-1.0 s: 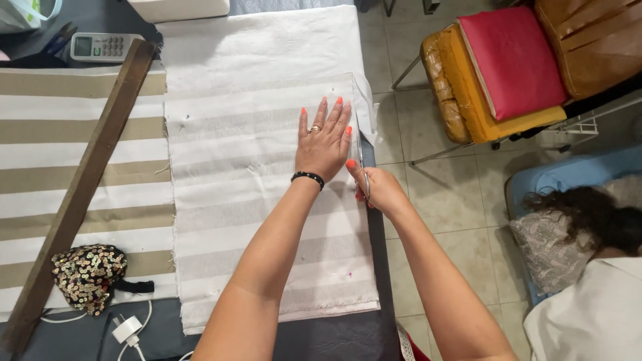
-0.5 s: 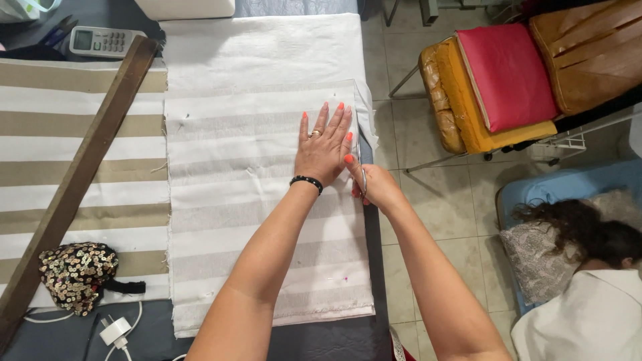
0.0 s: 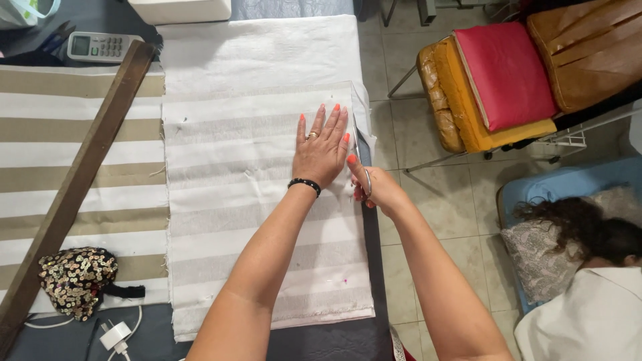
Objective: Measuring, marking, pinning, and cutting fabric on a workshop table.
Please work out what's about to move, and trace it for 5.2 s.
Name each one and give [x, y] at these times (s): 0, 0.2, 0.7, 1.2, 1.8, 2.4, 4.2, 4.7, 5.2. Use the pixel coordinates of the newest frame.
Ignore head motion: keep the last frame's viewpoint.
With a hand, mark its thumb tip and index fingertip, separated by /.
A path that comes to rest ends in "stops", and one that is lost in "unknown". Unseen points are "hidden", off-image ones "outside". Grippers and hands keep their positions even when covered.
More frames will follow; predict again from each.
metal fabric scissors: [360, 163] [362, 164] [359, 161] [358, 149] [358, 137] [358, 126] hidden [462, 113] [389, 73]
left hand: [347, 137]/[346, 111] [347, 138]/[346, 112] [345, 138]/[346, 113] [346, 140]/[347, 113] [344, 138]/[345, 110] [344, 137]/[345, 112] [356, 123]/[349, 113] [355, 105]/[351, 99] [336, 94]/[333, 88]
right hand: [349, 154]/[354, 186] [351, 157]/[357, 188] [345, 153]/[353, 183] [343, 141]/[351, 173] [342, 129]/[353, 158] [342, 119]/[353, 148] unknown

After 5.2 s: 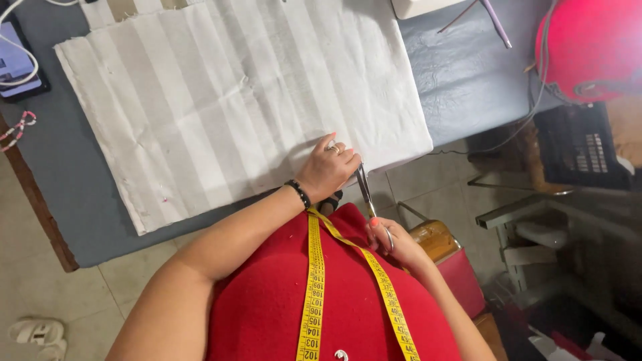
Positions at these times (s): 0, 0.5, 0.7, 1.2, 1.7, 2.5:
metal fabric scissors: [372, 209] [384, 202] [380, 198] [381, 195] [380, 191] [378, 186]
left hand: [348, 162]/[352, 159] [362, 151]/[359, 154] [360, 148]/[358, 155] [360, 150]/[357, 153] stops
right hand: [370, 215]/[370, 239] [381, 212]/[383, 235] [377, 208]/[377, 231] [376, 206]/[381, 229] [370, 208]/[376, 226] [370, 202]/[382, 222]

